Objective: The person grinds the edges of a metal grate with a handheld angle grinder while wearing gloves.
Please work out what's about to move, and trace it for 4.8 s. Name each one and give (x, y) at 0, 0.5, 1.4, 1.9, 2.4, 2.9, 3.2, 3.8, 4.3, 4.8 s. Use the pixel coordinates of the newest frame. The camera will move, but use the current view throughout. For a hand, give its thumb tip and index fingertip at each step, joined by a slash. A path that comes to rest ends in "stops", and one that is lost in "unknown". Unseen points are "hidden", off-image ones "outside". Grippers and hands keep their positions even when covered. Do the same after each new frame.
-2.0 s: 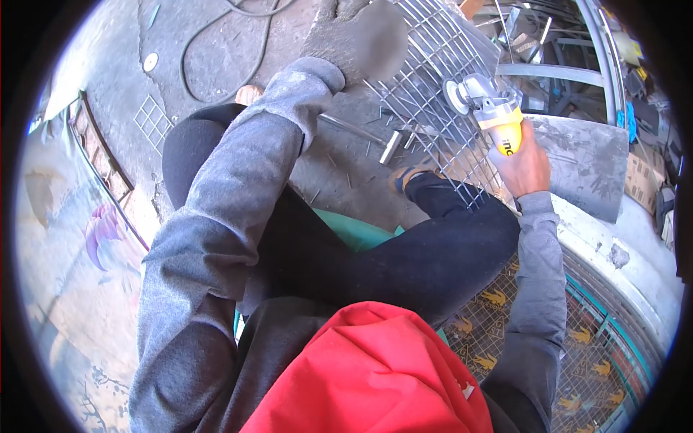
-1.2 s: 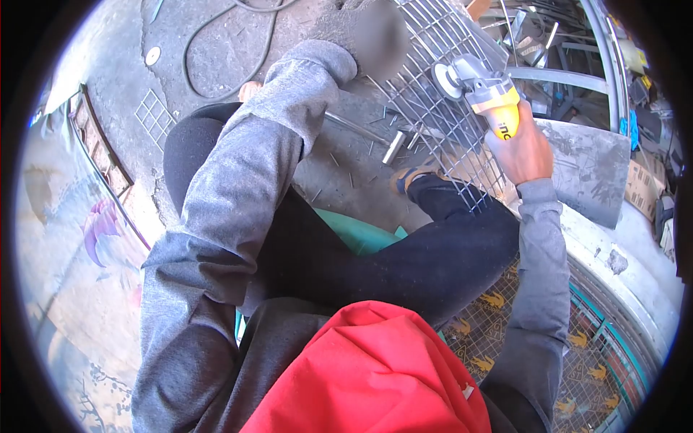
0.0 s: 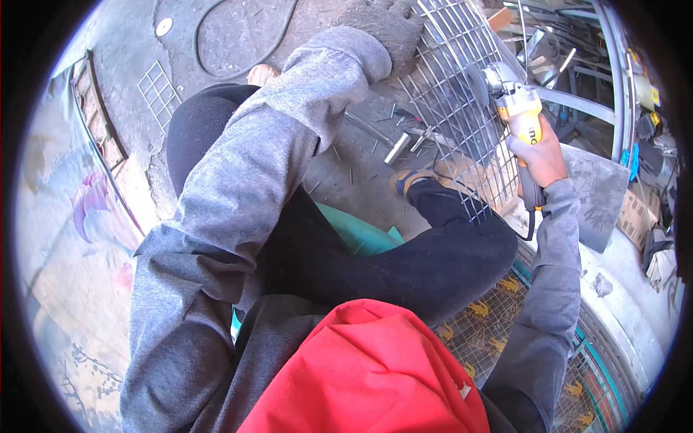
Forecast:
yellow and grey angle grinder: (525, 123) (524, 127) (523, 159) (499, 145) (497, 136) (494, 126) (498, 139) (494, 129) (492, 148) (495, 148)
large metal wire grate: (459, 100) (459, 99) (448, 79) (440, 74) (435, 68) (434, 69) (438, 66) (438, 67) (449, 69) (451, 70)
left hand: (403, 47)/(411, 18) (402, 49)/(408, 20) (449, 227)/(456, 198) (419, 150)/(444, 133) (412, 165)/(440, 143) (413, 168)/(437, 145) (421, 157)/(435, 143) (412, 163)/(435, 146) (420, 151)/(439, 142) (422, 140)/(436, 140)
right hand: (510, 138)/(518, 116) (511, 144)/(519, 123) (504, 163)/(504, 148) (479, 158)/(495, 142) (475, 150)/(491, 135) (470, 135)/(486, 120) (475, 150)/(491, 135) (473, 142)/(487, 126) (475, 156)/(493, 142) (477, 154)/(493, 138)

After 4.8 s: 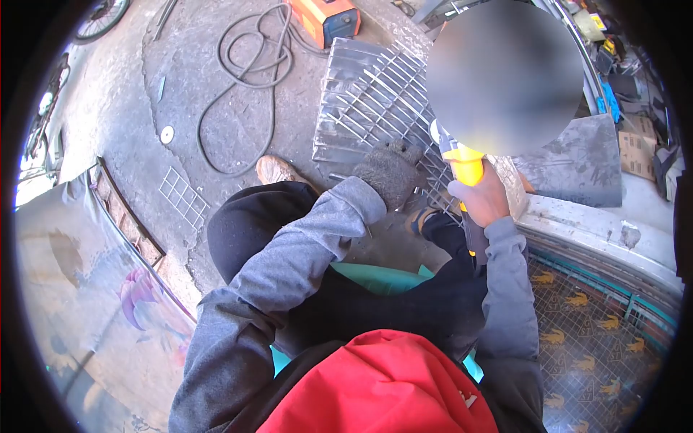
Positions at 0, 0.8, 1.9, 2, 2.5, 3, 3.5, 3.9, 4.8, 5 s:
yellow and grey angle grinder: (467, 170) (481, 175) (487, 170) (494, 177) (510, 191) (490, 194) (479, 185) (470, 176) (493, 180) (510, 183)
left hand: (406, 189)/(418, 184) (404, 191)/(419, 185) (406, 193)/(422, 186) (410, 192)/(422, 183) (395, 150)/(385, 121) (425, 174)/(419, 155) (403, 143)/(390, 96) (404, 143)/(393, 95) (469, 252)/(457, 224) (498, 254)/(488, 248)
right hand: (453, 183)/(464, 162) (468, 189)/(482, 170) (471, 180)/(484, 165) (480, 188)/(491, 173) (494, 198)/(494, 176) (479, 204)/(482, 185) (468, 201)/(475, 182) (462, 194)/(473, 173) (487, 201)/(486, 175) (498, 199)/(491, 180)

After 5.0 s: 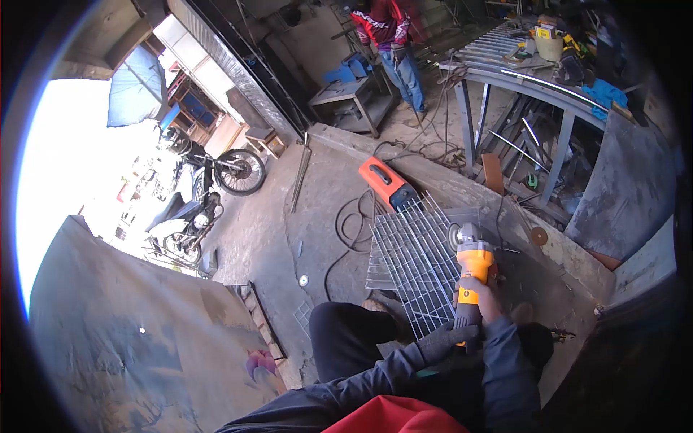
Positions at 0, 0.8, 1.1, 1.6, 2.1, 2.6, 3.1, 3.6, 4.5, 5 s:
yellow and grey angle grinder: (473, 267) (458, 275) (460, 272) (459, 271) (473, 270) (462, 272) (457, 272) (459, 280) (454, 272) (449, 259)
left hand: (475, 327)/(481, 330) (450, 351)/(452, 333) (367, 352)/(366, 339) (306, 348)/(304, 340) (403, 302)/(400, 293) (459, 328)/(461, 314) (411, 266)/(397, 252) (409, 260)/(397, 247) (404, 249)/(396, 244) (404, 249)/(396, 244)
right hand: (462, 283)/(464, 273) (443, 291)/(450, 283) (446, 287)/(450, 272) (446, 285)/(450, 276) (460, 286)/(463, 278) (450, 286)/(455, 276) (447, 286)/(449, 281) (449, 294)/(453, 290) (442, 284)/(447, 279) (438, 271)/(444, 267)

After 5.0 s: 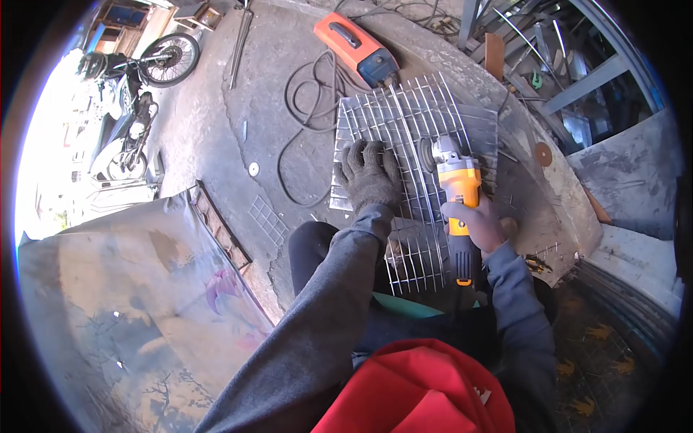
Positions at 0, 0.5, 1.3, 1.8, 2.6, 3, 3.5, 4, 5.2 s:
yellow and grey angle grinder: (460, 189) (462, 203) (462, 203) (467, 213) (467, 198) (470, 199) (466, 192) (461, 193) (452, 205)
left hand: (391, 156)/(377, 146) (389, 156)/(377, 145) (379, 153)/(349, 144) stops
right hand: (445, 208)/(450, 196) (448, 224)/(453, 210) (448, 224)/(453, 206) (454, 234)/(459, 219) (457, 218)/(455, 210) (461, 217)/(458, 214) (459, 211)/(458, 210) (451, 212)/(449, 207) (441, 225)/(441, 217)

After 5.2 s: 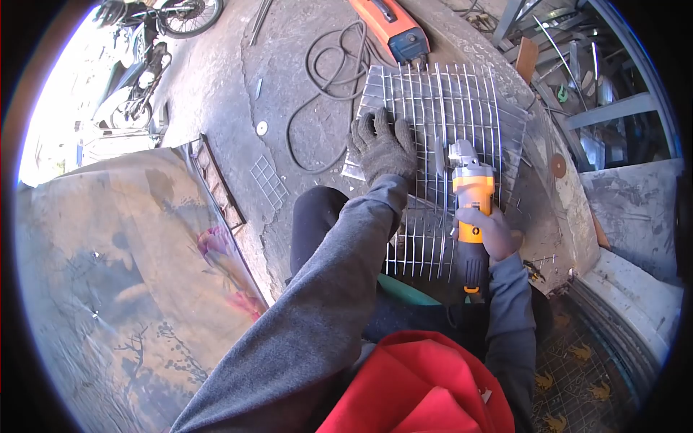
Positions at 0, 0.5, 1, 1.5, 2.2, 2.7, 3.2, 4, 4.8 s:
yellow and grey angle grinder: (473, 194) (471, 189) (473, 206) (475, 225) (512, 219) (506, 220) (496, 223) (498, 209) (497, 197)
left hand: (405, 126)/(380, 112) (410, 127)/(380, 112) (409, 126)/(381, 112) (410, 127)/(381, 113) (421, 129)/(381, 111) stops
right hand: (460, 212)/(459, 204) (458, 207)/(457, 200) (460, 223)/(458, 216) (464, 247)/(462, 238) (499, 236)/(498, 222) (492, 237)/(491, 228) (482, 241)/(482, 233) (481, 225)/(481, 215) (479, 215)/(483, 202)

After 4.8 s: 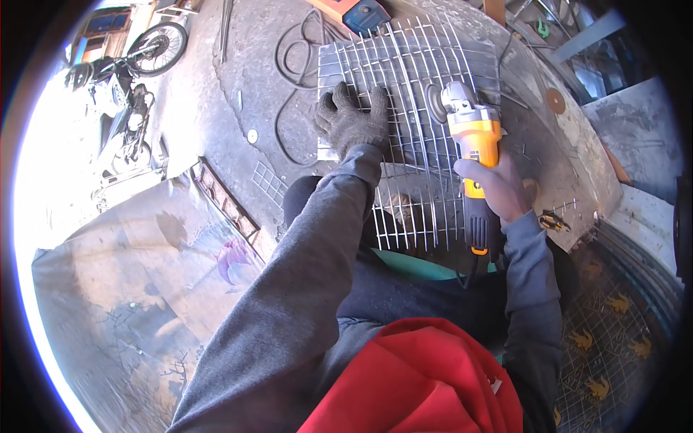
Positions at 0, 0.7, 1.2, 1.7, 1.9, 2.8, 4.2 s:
yellow and grey angle grinder: (476, 142) (513, 139) (477, 142) (474, 139) (475, 145) (466, 150) (478, 150)
right hand: (459, 166)/(465, 152) (491, 160)/(495, 148) (460, 165)/(466, 155) (458, 163)/(459, 152) (459, 171)/(461, 159) (448, 174)/(456, 158) (461, 175)/(466, 156)

